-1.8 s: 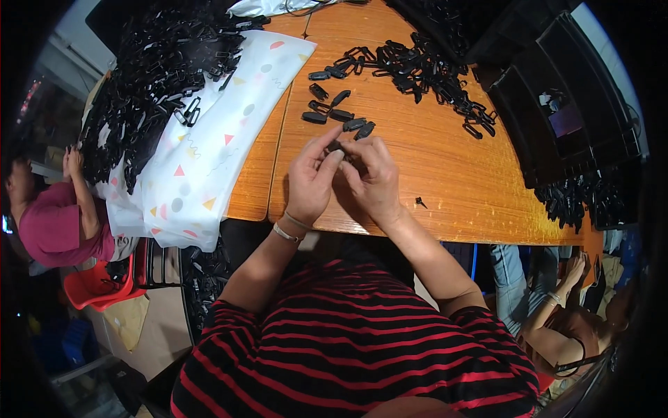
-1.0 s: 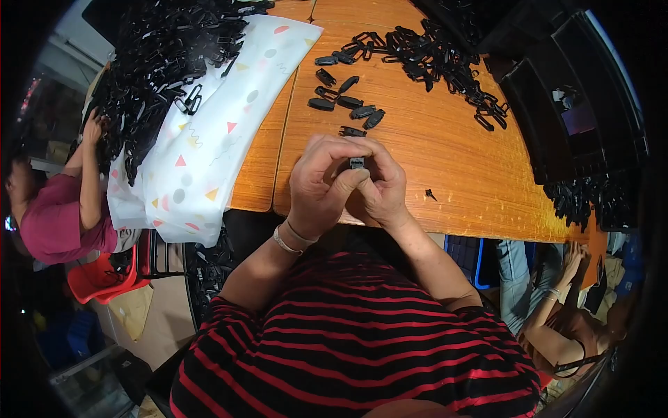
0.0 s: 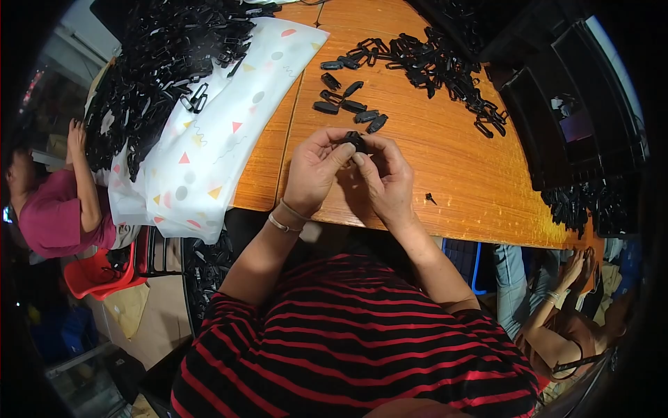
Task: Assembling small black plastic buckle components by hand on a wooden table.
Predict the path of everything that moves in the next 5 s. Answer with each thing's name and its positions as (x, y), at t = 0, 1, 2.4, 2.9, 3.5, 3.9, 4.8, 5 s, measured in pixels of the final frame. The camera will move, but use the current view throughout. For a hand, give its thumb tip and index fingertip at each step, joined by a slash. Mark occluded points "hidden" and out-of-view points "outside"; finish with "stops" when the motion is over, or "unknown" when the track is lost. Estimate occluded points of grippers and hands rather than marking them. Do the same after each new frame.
black plastic buckle cap: hidden hidden (359, 138) (357, 129) (370, 133) (382, 128) (376, 109) (378, 111)
black plastic buckle loop: hidden hidden (431, 88) (419, 96) (416, 103) (415, 104) (395, 120) (392, 119)
left hand: (351, 147)/(353, 135) (349, 144)/(354, 127) (354, 143)/(351, 131) (364, 139)/(356, 131) (369, 132)/(367, 133) (383, 127)/(380, 124) (381, 110)/(381, 104) (381, 115)/(383, 106)
right hand: (358, 155)/(361, 139) (361, 152)/(366, 134) (428, 91)/(437, 88) (426, 101)/(434, 98) (427, 109)/(427, 100) (425, 107)/(424, 101) (393, 125)/(400, 116) (390, 130)/(397, 123)

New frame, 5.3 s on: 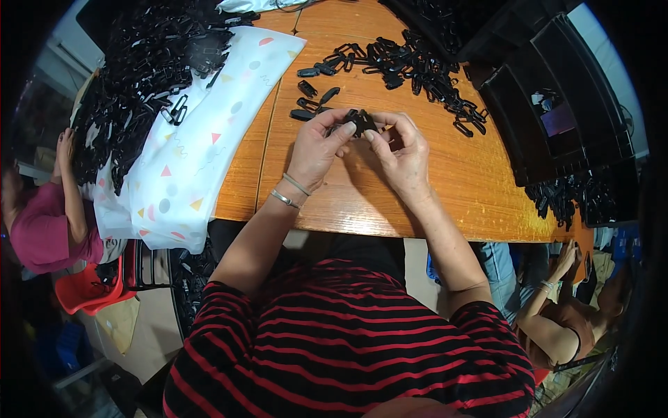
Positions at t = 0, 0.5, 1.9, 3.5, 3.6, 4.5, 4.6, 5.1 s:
black plastic buckle loop: (366, 123) (356, 135) hidden hidden hidden hidden hidden hidden
black plastic buckle cap: (302, 115) (302, 115) (302, 115) (327, 135) (328, 136) (352, 148) (353, 151) (314, 167)
black plastic buckle loop: hidden hidden (386, 120) (336, 139) (337, 141) (353, 149) (354, 152) (317, 171)
left hand: (354, 124)/(355, 112) (351, 135)/(354, 123) (266, 162)/(268, 153) (323, 144)/(327, 125) (326, 145)/(328, 126) (353, 156)/(358, 143) (355, 159)/(359, 146) (299, 156)/(306, 146)
right hand: (369, 133)/(375, 118) (354, 147)/(360, 129) (380, 126)/(381, 115) (336, 148)/(342, 135) (335, 150)/(341, 137) (338, 161)/(350, 131) (338, 164)/(348, 132) (318, 176)/(310, 165)

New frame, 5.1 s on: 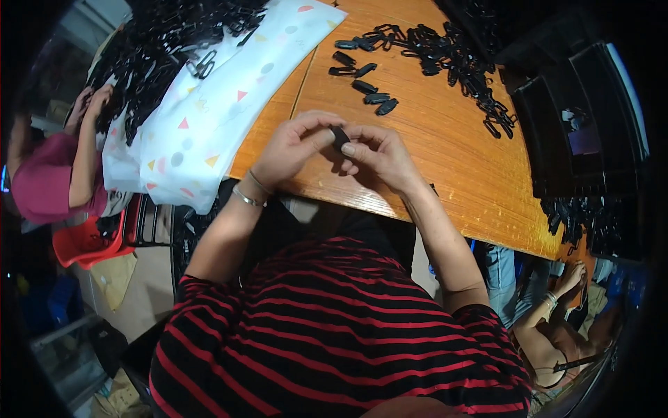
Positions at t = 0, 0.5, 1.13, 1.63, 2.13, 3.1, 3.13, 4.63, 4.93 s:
black plastic buckle cap: (340, 138) (334, 140) (339, 142) (340, 146) (340, 145) (340, 142) (346, 142) (386, 105) (364, 107)
black plastic buckle loop: (342, 142) (343, 143) (343, 144) (342, 146) (344, 145) (347, 143) (348, 143) (394, 113) (373, 115)
left hand: (327, 125)/(335, 115) (324, 96)/(322, 89) (336, 97)/(334, 82) (334, 100)/(340, 87) (345, 102)/(343, 68) (327, 127)/(322, 109) (329, 135)/(325, 117) (386, 108)/(387, 108) (370, 105)/(374, 104)
right hand: (342, 148)/(335, 136) (321, 150)/(333, 134) (329, 152)/(341, 138) (337, 154)/(347, 138) (339, 154)/(353, 132) (346, 151)/(351, 136) (346, 150)/(351, 136) (392, 115)/(404, 110) (380, 116)/(387, 106)

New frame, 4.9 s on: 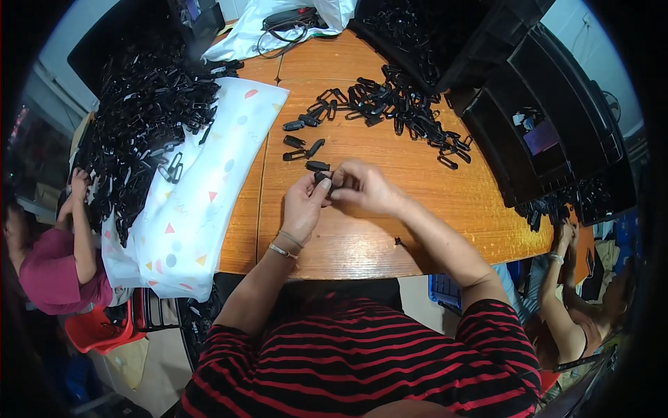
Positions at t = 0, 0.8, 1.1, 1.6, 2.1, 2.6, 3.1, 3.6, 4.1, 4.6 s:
black plastic buckle cap: (324, 182) (320, 179) (313, 159) (313, 164) (319, 202) hidden hidden hidden hidden hidden
black plastic buckle loop: hidden (349, 135) (322, 145) (321, 166) (323, 207) hidden hidden hidden hidden hidden
black plastic buckle loop: hidden hidden hidden hidden hidden hidden (375, 159) (353, 187) (354, 195) (363, 197)
black plastic buckle cap: (326, 186) (326, 186) (326, 186) (326, 186) (326, 186) (326, 186) (326, 186) (325, 198) (336, 199) (334, 193)
left hand: (328, 180)/(332, 176) (318, 180)/(319, 173) (313, 162)/(312, 150) (312, 171)/(312, 154) (308, 190)/(321, 198) (328, 175)/(322, 164) (327, 194)/(327, 182) (315, 195)/(319, 184) (319, 201)/(329, 195) (328, 193)/(334, 179)
right hand: (339, 188)/(344, 177) (349, 139)/(351, 132) (327, 156)/(327, 142) (323, 175)/(320, 158) (309, 216)/(318, 192) (411, 134)/(418, 123) (381, 166)/(385, 158) (362, 191)/(359, 176) (361, 193)/(355, 183) (370, 205)/(367, 191)

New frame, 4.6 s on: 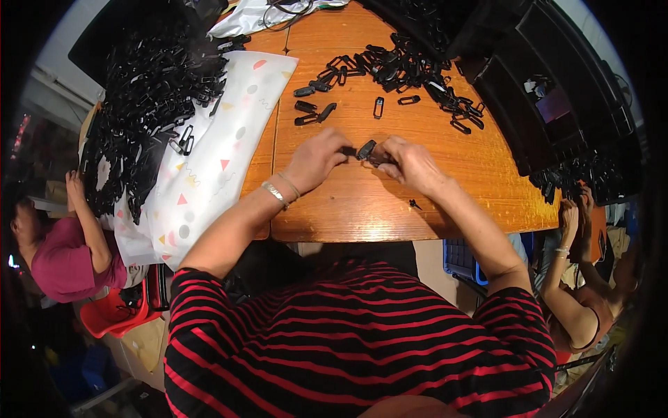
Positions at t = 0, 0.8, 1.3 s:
black plastic buckle loop: (377, 159) (354, 159) (351, 185)
black plastic buckle cap: (348, 152) (339, 154) (348, 177)
left hand: (342, 155)/(347, 142) (345, 164)/(344, 150) (345, 172)/(355, 175)
right hand: (384, 167)/(381, 153) (353, 167)/(356, 154) (341, 192)/(351, 172)

